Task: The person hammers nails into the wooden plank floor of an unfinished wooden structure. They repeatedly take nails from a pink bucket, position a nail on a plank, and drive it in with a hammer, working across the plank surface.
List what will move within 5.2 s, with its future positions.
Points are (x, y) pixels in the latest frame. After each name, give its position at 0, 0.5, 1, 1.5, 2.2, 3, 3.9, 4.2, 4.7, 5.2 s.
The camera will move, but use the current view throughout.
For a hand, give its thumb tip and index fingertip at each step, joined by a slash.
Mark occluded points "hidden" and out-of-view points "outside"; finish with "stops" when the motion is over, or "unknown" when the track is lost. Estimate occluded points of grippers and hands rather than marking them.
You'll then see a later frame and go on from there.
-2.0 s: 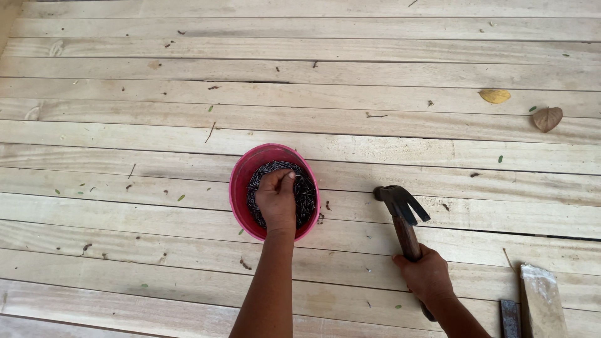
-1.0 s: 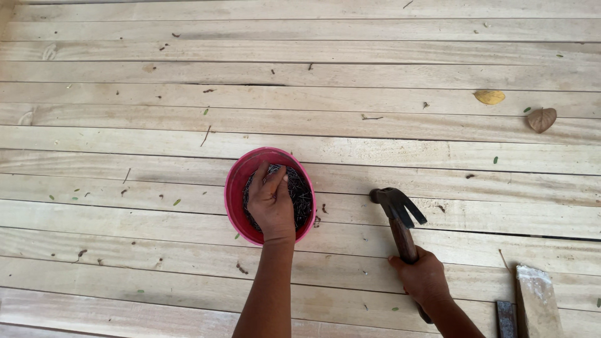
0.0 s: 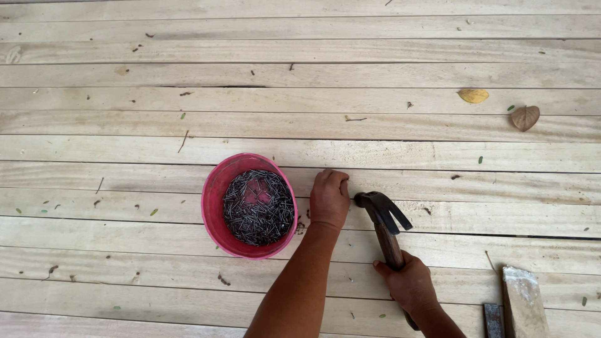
claw hammer with wooden handle: (388, 238) (392, 227) (382, 218) (380, 215) (378, 216) (389, 212) stops
small steel nail: hidden hidden hidden hidden hidden hidden hidden hidden (270, 186) (274, 163)
left hand: (346, 180)/(346, 178) (349, 183)/(348, 181) (343, 183)/(344, 181) (333, 188)/(335, 187) (334, 189)/(337, 189) (336, 190)/(339, 188) (284, 200)/(283, 186) (284, 189)/(283, 186) (273, 188)/(269, 170) (277, 170)/(274, 162)
right hand: (375, 263)/(383, 268) (376, 252)/(385, 258) (369, 243)/(379, 249) (373, 244)/(380, 243) (372, 246)/(380, 245) (379, 239)/(386, 234) (380, 239)/(386, 239) stops

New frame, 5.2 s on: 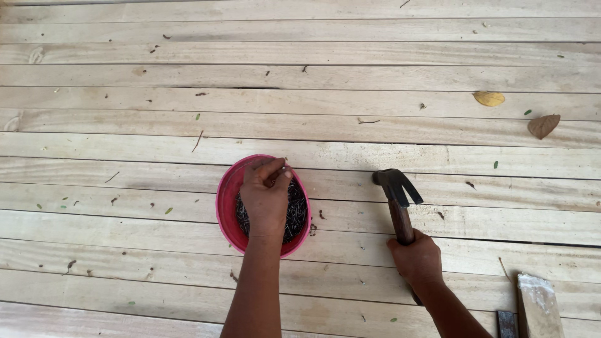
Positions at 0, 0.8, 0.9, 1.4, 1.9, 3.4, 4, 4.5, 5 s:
claw hammer with wooden handle: (400, 216) (398, 203) (398, 204) (397, 209) (395, 209) (396, 205) (389, 202) (390, 199) (396, 203)
small steel nail: (285, 164) (354, 159) (357, 162) (358, 166) (358, 166) (363, 167) hidden hidden hidden
left hand: (288, 171)/(285, 163) (352, 157)/(351, 154) (355, 159)/(354, 156) (356, 165)/(355, 163) (358, 165)/(357, 166) (361, 167)/(361, 166) (346, 168)/(349, 168) stops
right hand: (389, 242)/(396, 246) (388, 227)/(394, 231) (389, 229)/(394, 234) (387, 233)/(394, 238) (386, 234)/(392, 241) (384, 226)/(392, 231) (380, 224)/(388, 229) (381, 226)/(389, 226) (383, 226)/(392, 225)

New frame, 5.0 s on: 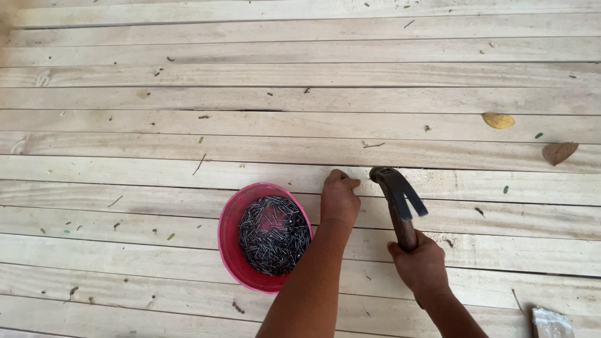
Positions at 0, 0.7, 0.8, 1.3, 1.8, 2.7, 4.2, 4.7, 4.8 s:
claw hammer with wooden handle: (402, 222) (418, 234) (420, 235) (394, 221) (399, 212) (392, 199) (402, 195) (427, 195) (431, 196)
left hand: (352, 189)/(359, 185) (344, 211)/(350, 192) (340, 218)/(347, 194) (343, 217)/(340, 184) (342, 227)/(348, 185) (349, 211)/(349, 184) (350, 215)/(346, 185) (352, 214)/(347, 184) (361, 211)/(359, 189)
right hand: (389, 245)/(398, 244) (394, 253)/(405, 253) (402, 250)/(404, 246) (397, 230)/(384, 230) (400, 208)/(405, 196) (367, 217)/(369, 200) (369, 201)/(379, 200) (397, 199)/(410, 197) (398, 199)/(410, 198)

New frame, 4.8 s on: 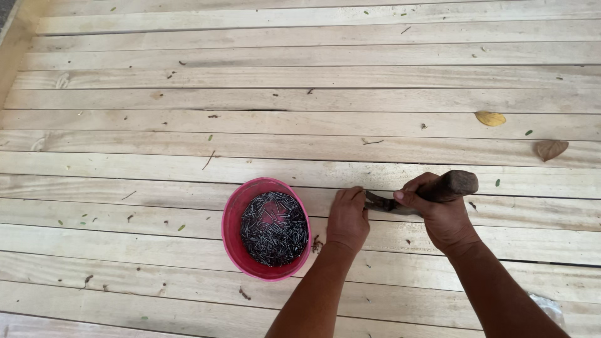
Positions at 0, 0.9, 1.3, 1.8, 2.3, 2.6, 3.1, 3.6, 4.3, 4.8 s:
claw hammer with wooden handle: (428, 192) (418, 213) (405, 241) (412, 243) (407, 244) (408, 246) (407, 246) (404, 247) (408, 238) (404, 233)
small steel nail: hidden hidden (349, 199) (353, 200) (358, 199) (364, 200) (365, 204) (367, 207) hidden hidden
left hand: (362, 210)/(360, 188) (352, 204)/(363, 189) (346, 199)/(348, 189) (352, 201)/(349, 180) (358, 197)/(359, 195) (364, 198)/(362, 196) (364, 202)/(364, 201) (367, 207)/(367, 204) (353, 209)/(354, 209) (351, 209)/(354, 208)
right hand: (397, 196)/(408, 195) (401, 219)/(394, 199) (397, 248)/(411, 242) (401, 237)/(398, 245) (395, 243)/(395, 248) (395, 244)/(396, 252) (395, 243)/(395, 254) (387, 254)/(401, 259) (390, 249)/(402, 254) (387, 242)/(399, 242)

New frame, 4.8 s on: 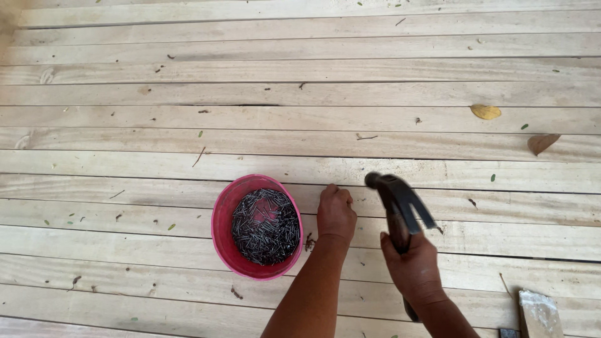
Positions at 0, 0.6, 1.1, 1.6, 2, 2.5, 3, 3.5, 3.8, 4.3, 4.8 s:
claw hammer with wooden handle: (399, 228) (395, 231) (402, 230) (405, 214) (406, 216) (407, 220) (401, 218) (395, 214) (394, 214) (396, 219) (397, 219)
pink bucket of nails: (257, 226) (257, 226) (257, 226) (260, 227) (279, 171) stops
left hand: (346, 204)/(349, 203) (346, 205)/(350, 203) (349, 193)/(352, 189) (278, 189)/(272, 186) (317, 168)/(315, 152) (314, 181)/(300, 160) (307, 165)/(307, 161) (297, 160)/(297, 156) (299, 168)/(296, 161) (301, 168)/(302, 162) (293, 159)/(295, 154)
right hand: (382, 238)/(394, 237) (383, 240)/(394, 243) (388, 238)/(399, 238) (391, 222)/(404, 225) (397, 224)/(406, 227) (398, 228)/(405, 230) (393, 226)/(401, 227) (387, 224)/(395, 226) stops

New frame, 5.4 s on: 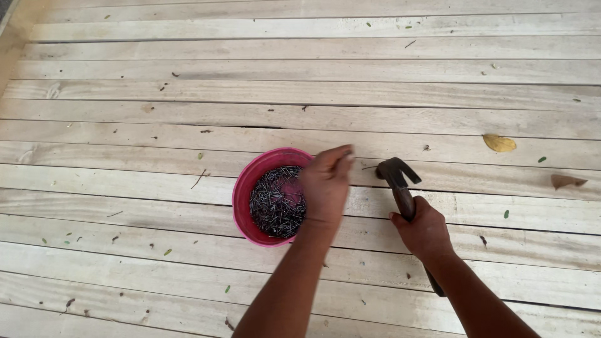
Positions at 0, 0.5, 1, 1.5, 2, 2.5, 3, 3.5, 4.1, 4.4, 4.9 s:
claw hammer with wooden handle: (406, 204) (406, 214) (406, 216) (409, 213) (398, 205) (401, 202) (405, 212) (403, 213) (400, 204) (399, 203) (404, 198)
small steel nail: (352, 152) (366, 171) stops
left hand: (352, 156)/(351, 147) (365, 170)/(365, 168) (365, 178)/(367, 175) (366, 178)/(368, 174) (365, 178)/(364, 175) (352, 185)/(356, 177) (365, 176)/(366, 174) (364, 175)/(363, 173) (368, 176)/(365, 174) (368, 176)/(364, 175) (353, 184)/(355, 168)
right hand: (391, 214)/(405, 216) (394, 224)/(404, 226) (392, 229)/(406, 229) (390, 225)/(406, 230) (386, 222)/(401, 219) (386, 214)/(403, 207) (396, 227)/(407, 227) (396, 228)/(405, 230) (385, 220)/(398, 221) (386, 220)/(400, 220) (389, 214)/(403, 217)

